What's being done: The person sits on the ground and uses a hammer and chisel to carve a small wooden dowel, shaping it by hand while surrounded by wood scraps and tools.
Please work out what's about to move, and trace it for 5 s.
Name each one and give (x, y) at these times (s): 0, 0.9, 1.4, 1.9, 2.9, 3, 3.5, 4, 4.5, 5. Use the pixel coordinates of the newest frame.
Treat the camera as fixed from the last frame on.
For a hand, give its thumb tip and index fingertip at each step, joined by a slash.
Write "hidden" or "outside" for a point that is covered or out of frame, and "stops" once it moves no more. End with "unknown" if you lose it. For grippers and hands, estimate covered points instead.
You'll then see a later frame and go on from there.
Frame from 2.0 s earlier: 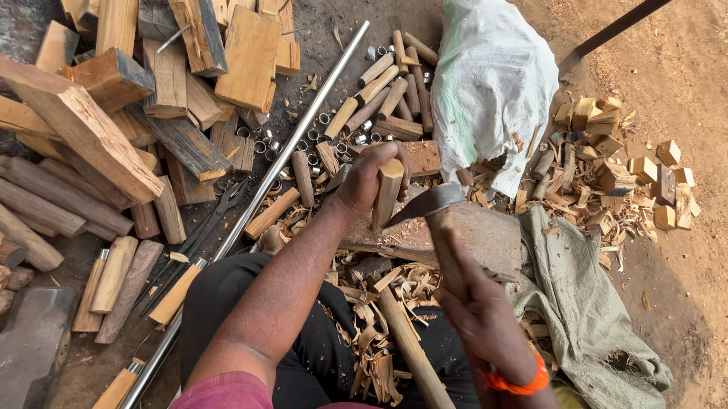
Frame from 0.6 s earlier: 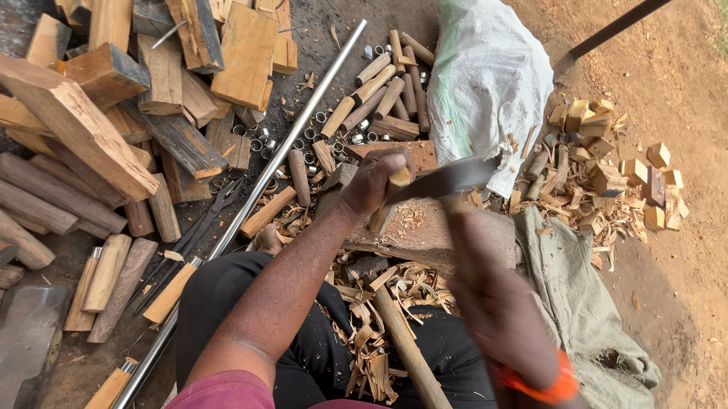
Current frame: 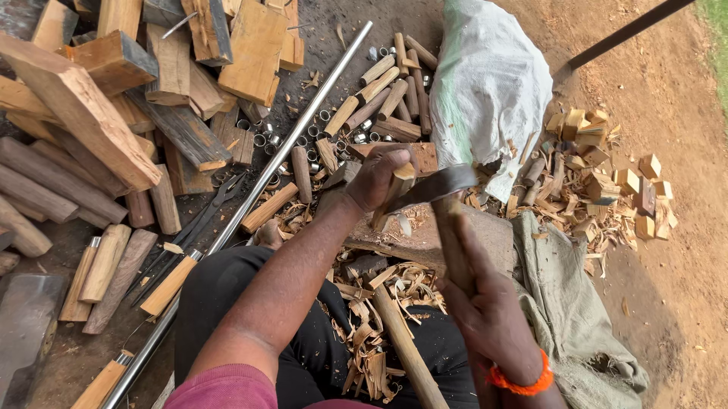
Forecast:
adze with steel head and wooden handle: (455, 242) (434, 246) (515, 263) (465, 251) (483, 242) (558, 265) (485, 265) (440, 250) (460, 232) (447, 239)
left hand: (403, 151)/(411, 174) (398, 145)/(408, 166) (406, 154)/(418, 172) (404, 155)/(412, 157) (402, 140)/(412, 166) (400, 140)/(411, 164) (394, 137)/(407, 160) (390, 130)/(402, 151) (400, 147)/(410, 166) (405, 148)/(411, 169)
right hand: (443, 279)/(463, 213) (446, 292)/(473, 228) (487, 303)/(528, 232) (458, 299)/(476, 231) (465, 283)/(495, 215) (515, 301)/(586, 226) (468, 303)/(496, 241) (433, 291)/(448, 234) (459, 269)/(489, 199) (442, 280)/(458, 216)

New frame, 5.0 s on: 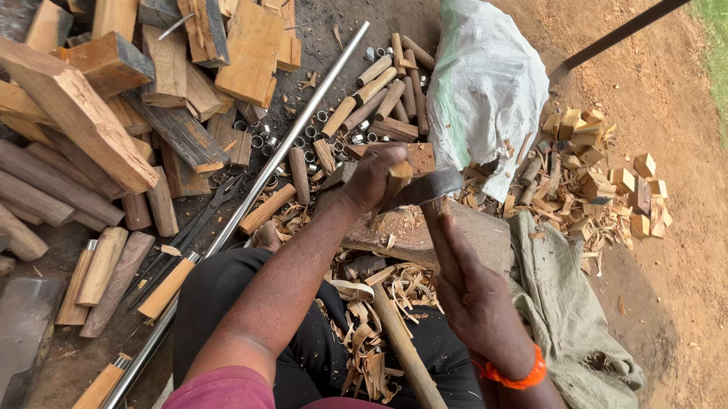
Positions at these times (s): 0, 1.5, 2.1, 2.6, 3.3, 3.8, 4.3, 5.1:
short faceted wooden dowel: (391, 191) (385, 191) (378, 181) (387, 194) stops
adze with steel head and wooden handle: (445, 243) (428, 255) (432, 253) (454, 241) (510, 257) (457, 258) (484, 245) (429, 254)
left hand: (402, 153)/(407, 173) (387, 140)/(402, 158) (380, 124)/(391, 151) (398, 153)/(403, 171) (394, 151)/(401, 170) (395, 148)/(391, 168) (391, 148)/(398, 167) (400, 144)/(381, 164)
right hand: (440, 284)/(455, 221) (423, 286)/(436, 222) (435, 299)/(446, 242) (450, 282)/(473, 217) (485, 304)/(526, 237) (448, 310)/(459, 246) (468, 291)/(497, 227) (425, 295)/(435, 235)

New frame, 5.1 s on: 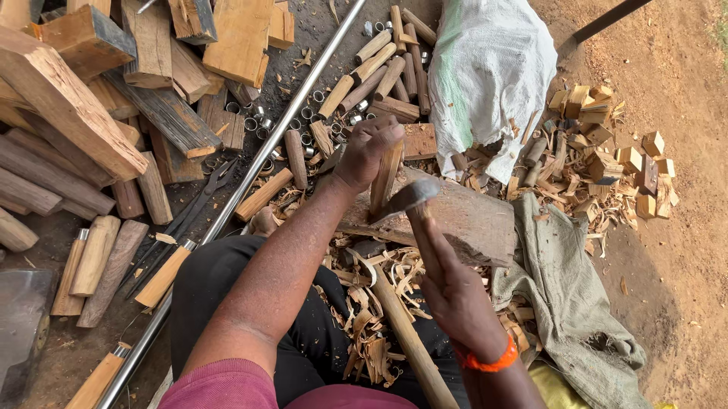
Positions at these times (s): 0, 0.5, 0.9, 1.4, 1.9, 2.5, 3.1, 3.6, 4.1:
adze with steel head and wooden handle: (430, 242) (573, 268) (504, 241) (471, 242) (462, 240) (478, 254) (435, 243) (452, 235) (428, 247)
left hand: (401, 128)/(381, 148) (397, 142)/(404, 163) (397, 141)/(402, 160) (392, 136)/(394, 154) (394, 137)/(402, 156) (386, 130)/(395, 146) (388, 122)/(398, 143) (399, 134)/(402, 153) (395, 130)/(399, 152)
right hand: (425, 283)/(436, 223) (528, 297)/(621, 228) (482, 293)/(516, 230) (460, 291)/(484, 226) (454, 291)/(471, 234) (455, 293)/(486, 228) (428, 286)/(441, 226) (447, 274)/(467, 209) (423, 284)/(426, 213)

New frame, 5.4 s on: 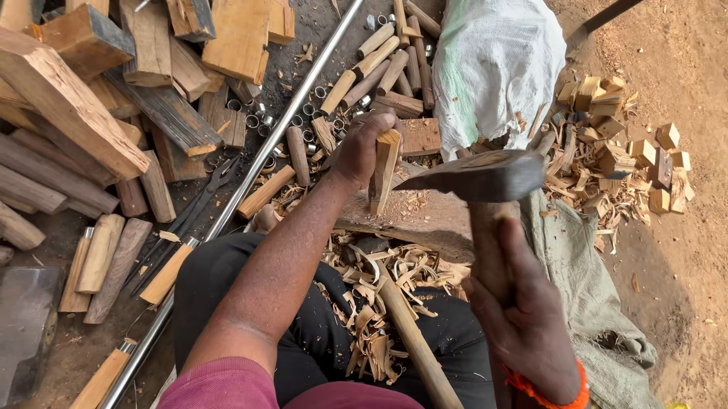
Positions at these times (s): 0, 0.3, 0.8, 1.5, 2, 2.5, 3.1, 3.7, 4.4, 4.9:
short faceted wooden dowel: (383, 172) (382, 170) (382, 166) (398, 164) (406, 173) (421, 192) (368, 220) (393, 173) stops
adze with steel head and wooden handle: (493, 254) (458, 234) (462, 246) (464, 256) (471, 257) (480, 251) (479, 263) (471, 249) (494, 231) (491, 230)
left hand: (385, 117)/(398, 138) (397, 119)/(398, 142) (384, 107)/(396, 125) (399, 116)/(409, 117) (410, 130)/(420, 121) (417, 229)/(409, 191) (361, 231)/(347, 204) (395, 120)/(400, 151) (409, 140)/(410, 160) (404, 138)/(406, 160)
right hand: (470, 284)/(502, 222) (443, 282)/(464, 217) (447, 285)/(469, 229) (449, 287)/(478, 236) (452, 282)/(479, 234) (459, 280)/(495, 231) (458, 291)/(490, 240) (454, 279)/(481, 226) (476, 273)/(508, 206) (480, 280)/(514, 214)

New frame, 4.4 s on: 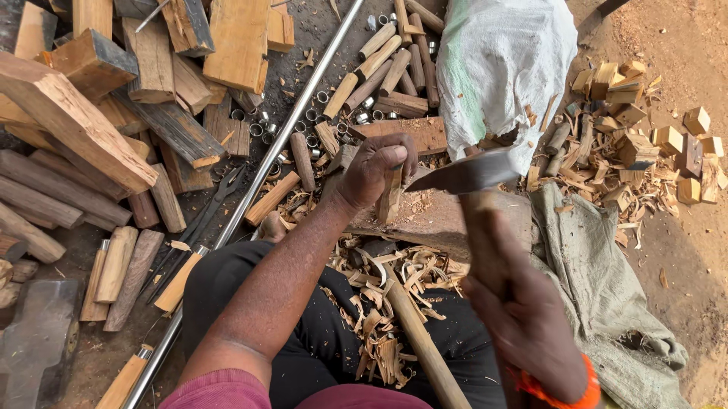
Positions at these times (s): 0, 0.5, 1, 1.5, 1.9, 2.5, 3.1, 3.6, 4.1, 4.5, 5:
adze with steel head and wooden handle: (487, 243) (483, 242) (453, 249) (475, 249) (442, 252) (444, 245) (442, 243) (439, 240) (433, 255) (426, 247) (430, 249)
left hand: (399, 150)/(402, 170) (394, 148)/(398, 169) (391, 143)/(397, 164) (395, 145)/(399, 167) (388, 137)/(393, 158) (385, 126)/(392, 148) (394, 148)/(398, 170) (392, 141)/(397, 166) (385, 134)/(392, 157) (384, 137)/(391, 159) (385, 129)/(392, 157)
right hand: (470, 286)/(499, 217) (475, 294)/(505, 225) (456, 297)/(477, 227) (463, 298)/(488, 226) (440, 288)/(446, 220) (439, 286)/(452, 223) (440, 283)/(451, 216) (431, 279)/(443, 212) (427, 289)/(434, 222) (422, 287)/(430, 214) (424, 282)/(433, 217)

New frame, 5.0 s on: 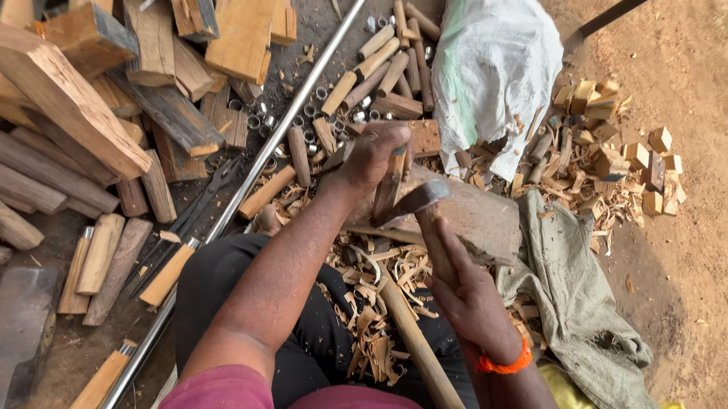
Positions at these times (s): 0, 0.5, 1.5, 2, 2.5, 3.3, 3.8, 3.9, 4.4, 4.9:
short faceted wooden dowel: (389, 184) (391, 191) (406, 167) (398, 175) (391, 173) (414, 169) (407, 176) (406, 177) (413, 179) (403, 180)
adze with steel head and wooden handle: (439, 247) (459, 244) (477, 258) stops
left hand: (400, 127)/(404, 155) (400, 144)/(402, 162) (406, 120)/(417, 131) (421, 136)/(404, 134) (400, 115)/(422, 134) (409, 118)/(421, 121) (410, 128)/(430, 130) (407, 128)/(434, 134) (420, 140)/(434, 147) (427, 147)/(410, 135)
right hand: (430, 279)/(444, 216) (441, 284)/(451, 218) (458, 284)/(490, 233) stops

